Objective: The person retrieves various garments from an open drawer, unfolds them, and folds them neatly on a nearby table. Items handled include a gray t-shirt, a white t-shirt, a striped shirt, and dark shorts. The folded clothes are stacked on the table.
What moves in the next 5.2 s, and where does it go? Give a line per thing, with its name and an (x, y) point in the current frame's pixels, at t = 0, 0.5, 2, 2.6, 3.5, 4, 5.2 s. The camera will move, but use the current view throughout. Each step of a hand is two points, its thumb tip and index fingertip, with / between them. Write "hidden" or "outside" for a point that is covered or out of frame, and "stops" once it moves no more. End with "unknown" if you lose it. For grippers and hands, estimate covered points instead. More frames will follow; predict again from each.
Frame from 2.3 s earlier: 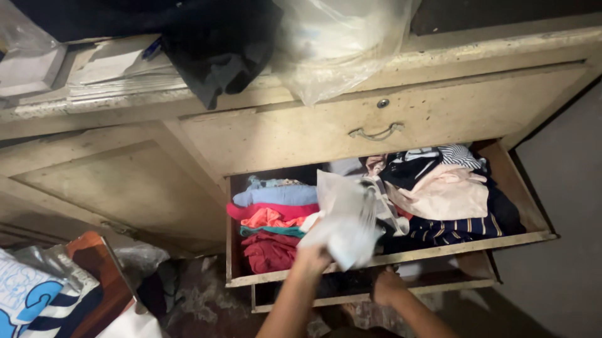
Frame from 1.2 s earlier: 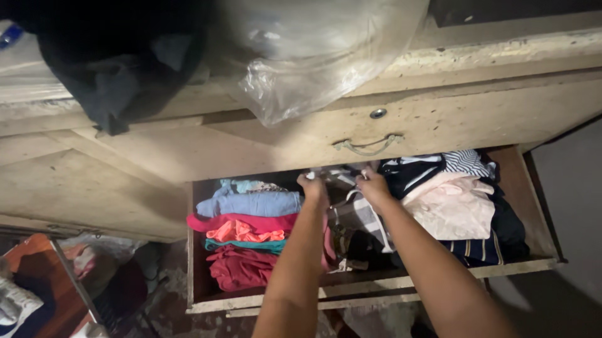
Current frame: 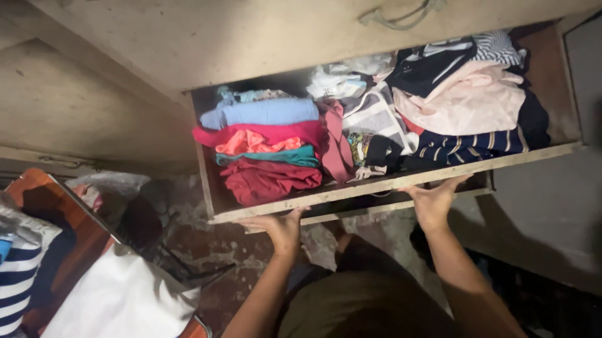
cream wooden drawer with colorful clothes: (381, 141) (371, 95) (346, 52) stops
white and blue t-shirt: hidden (351, 145) (353, 132) (355, 133) (354, 133) (314, 176) outside
left hand: (306, 202)/(240, 219) (289, 143)/(222, 157) (287, 176)/(304, 170) (281, 182)/(298, 175) (286, 180)/(306, 174) (260, 192)/(276, 182) outside
right hand: (403, 182)/(471, 168) (379, 114)/(448, 91) (348, 147)/(346, 150) (351, 152)/(348, 152) (355, 154)/(353, 153) (352, 207)/(336, 197) outside

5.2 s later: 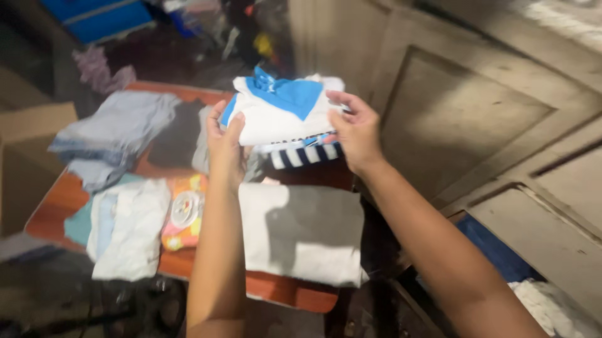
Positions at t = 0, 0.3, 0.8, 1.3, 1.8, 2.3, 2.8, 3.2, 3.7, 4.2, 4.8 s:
white and blue t-shirt: (282, 111) (284, 136) (293, 219) (308, 206) (314, 231) stops
gray-green shorts: (464, 256) (464, 256) (464, 256) (464, 256) (480, 255) (471, 255) (488, 250) (524, 265) (434, 271) (316, 234) (311, 245)
left hand: (239, 115)/(226, 102) (228, 137)/(233, 127) (255, 223)/(251, 207) (354, 208)/(344, 184) (464, 262)/(456, 260) (457, 242)/(438, 249) (476, 247)/(483, 254) (493, 246)/(522, 252) (357, 257)/(378, 245) (285, 260)/(285, 238) (273, 253)/(281, 242)
right hand: (329, 111)/(327, 92) (326, 127)/(321, 114) (328, 265)/(317, 237) (392, 261)/(388, 251) (471, 289)/(466, 284) (508, 299)/(496, 294) (524, 307)/(510, 300) (587, 313)/(544, 287) (477, 293)/(455, 275) (357, 238)/(359, 227) (351, 240)/(355, 233)

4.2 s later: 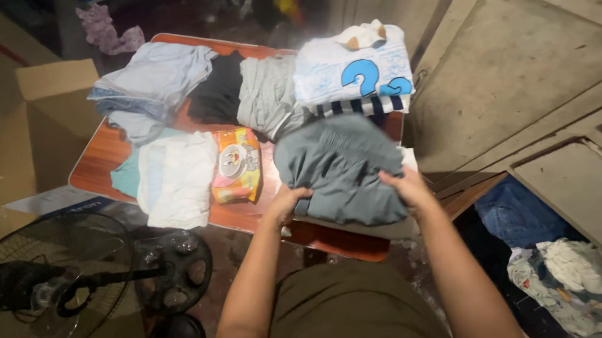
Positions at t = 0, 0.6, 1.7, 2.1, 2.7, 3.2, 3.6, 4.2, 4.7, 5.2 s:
gray-green shorts: (340, 171) (334, 183) (348, 187) (214, 151) (198, 184) stops
left hand: (311, 192)/(310, 174) (299, 186)/(305, 179) (305, 188)/(305, 172) (178, 186)/(173, 171) (217, 226)/(229, 217) (440, 198)/(462, 215) (490, 231)/(491, 257) (456, 212)/(461, 224) (445, 212)/(450, 218) (445, 218)/(451, 226)
right hand: (381, 175)/(383, 167) (373, 181)/(376, 176) (385, 182)/(383, 172) (263, 133)/(264, 105) (256, 170)/(255, 158) (486, 227)/(478, 215) (496, 271)/(491, 262) (480, 271)/(502, 251) (477, 267)/(481, 243) (476, 269)/(483, 249)

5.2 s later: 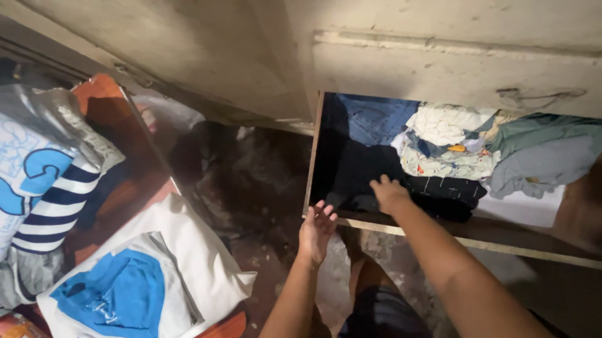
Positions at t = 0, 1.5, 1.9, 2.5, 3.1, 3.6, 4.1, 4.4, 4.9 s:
black lace-trimmed garment: (365, 174) (290, 190) outside outside (121, 289) outside outside outside outside
left hand: (308, 205)/(323, 199) (200, 293)/(271, 265) outside outside outside outside outside outside outside
right hand: (380, 211)/(370, 182) outside/(377, 291) outside outside (130, 306)/(148, 280) outside outside (150, 311)/(157, 290) (178, 322)/(163, 322)

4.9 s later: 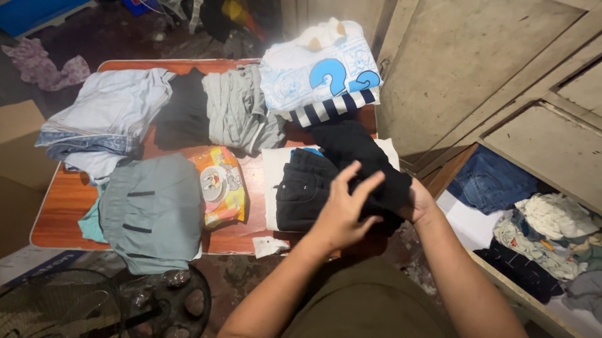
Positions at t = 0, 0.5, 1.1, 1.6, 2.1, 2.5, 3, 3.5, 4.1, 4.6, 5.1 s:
black lace-trimmed garment: (365, 169) (370, 170) (485, 137) (484, 137) (429, 119) (355, 152) (319, 180) (326, 180) (333, 185) (353, 178) (358, 184)
black denim shorts: (310, 192) (310, 192) (317, 182) (299, 177) stops
left hand: (380, 223)/(380, 178) (289, 180)/(284, 174) (300, 195)/(284, 169) (228, 167)/(221, 147) (335, 170)/(369, 172) (287, 160)/(276, 124) (252, 171)/(247, 162) (249, 174)/(251, 170) (294, 196)/(273, 175) (379, 251)/(386, 213) (353, 218)/(342, 214)
right hand: (393, 172)/(377, 170) (423, 170)/(395, 152) (547, 145)/(519, 92) (542, 141)/(523, 97) (430, 139)/(407, 75) (428, 160)/(400, 116) (389, 176)/(368, 167) (394, 179)/(389, 161) (348, 184)/(352, 165) (352, 167)/(346, 173) (356, 165)/(343, 176)

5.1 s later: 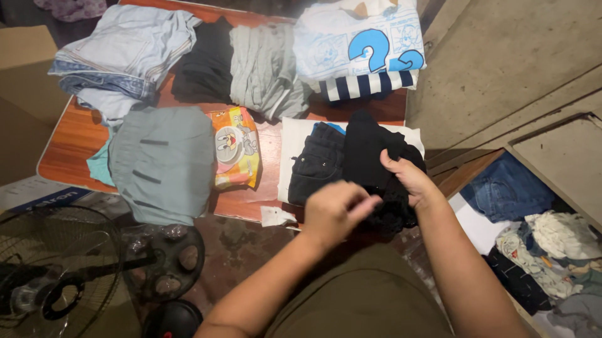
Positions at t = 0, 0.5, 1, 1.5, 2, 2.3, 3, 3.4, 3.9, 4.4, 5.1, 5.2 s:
black lace-trimmed garment: (381, 169) (377, 171) (368, 169) (375, 169) (370, 165) (362, 163) (356, 164) (363, 171) (418, 159) (367, 168) (356, 171) (358, 169)
left hand: (377, 205)/(366, 198) (358, 183)/(354, 169) (307, 142)/(315, 148) (298, 136)/(302, 135) (327, 172)/(305, 143) (334, 160)/(327, 147) (320, 168)/(297, 145) (327, 158)/(327, 136) (399, 139)/(387, 113) (316, 148)/(311, 131) (310, 172)/(308, 156) (310, 172)/(309, 159)
right hand: (384, 149)/(366, 157) (379, 176)/(368, 157) (408, 162)/(395, 149) (425, 151)/(402, 142) (408, 155)/(389, 137) (389, 163)/(380, 141) (362, 170)/(366, 144) (371, 171)/(366, 144) (447, 137)/(451, 111) (342, 171)/(347, 138) (391, 166)/(403, 154) (398, 173)/(411, 164)

